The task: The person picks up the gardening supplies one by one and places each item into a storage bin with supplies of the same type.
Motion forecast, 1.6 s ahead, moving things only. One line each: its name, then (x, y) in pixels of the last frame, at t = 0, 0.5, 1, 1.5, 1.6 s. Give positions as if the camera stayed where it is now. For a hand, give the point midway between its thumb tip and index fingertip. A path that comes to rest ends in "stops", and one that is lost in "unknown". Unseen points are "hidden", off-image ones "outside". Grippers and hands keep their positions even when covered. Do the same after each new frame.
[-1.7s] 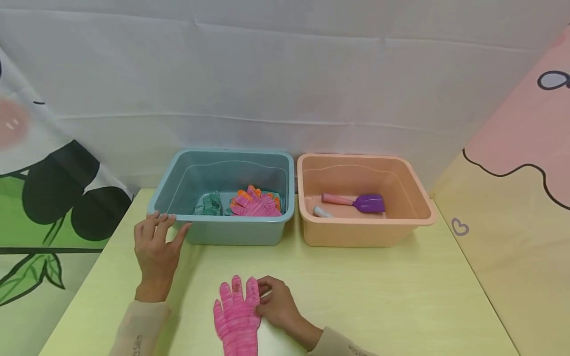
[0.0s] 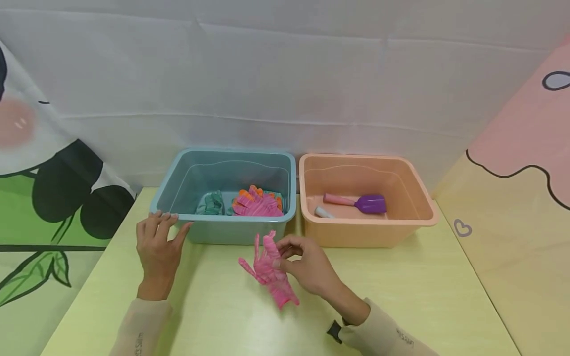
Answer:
pink striped gardening glove: (271, 270) (275, 252) (272, 219) (272, 195) (272, 191)
right hand: (265, 257) (271, 235) (270, 204) (268, 175) (267, 171)

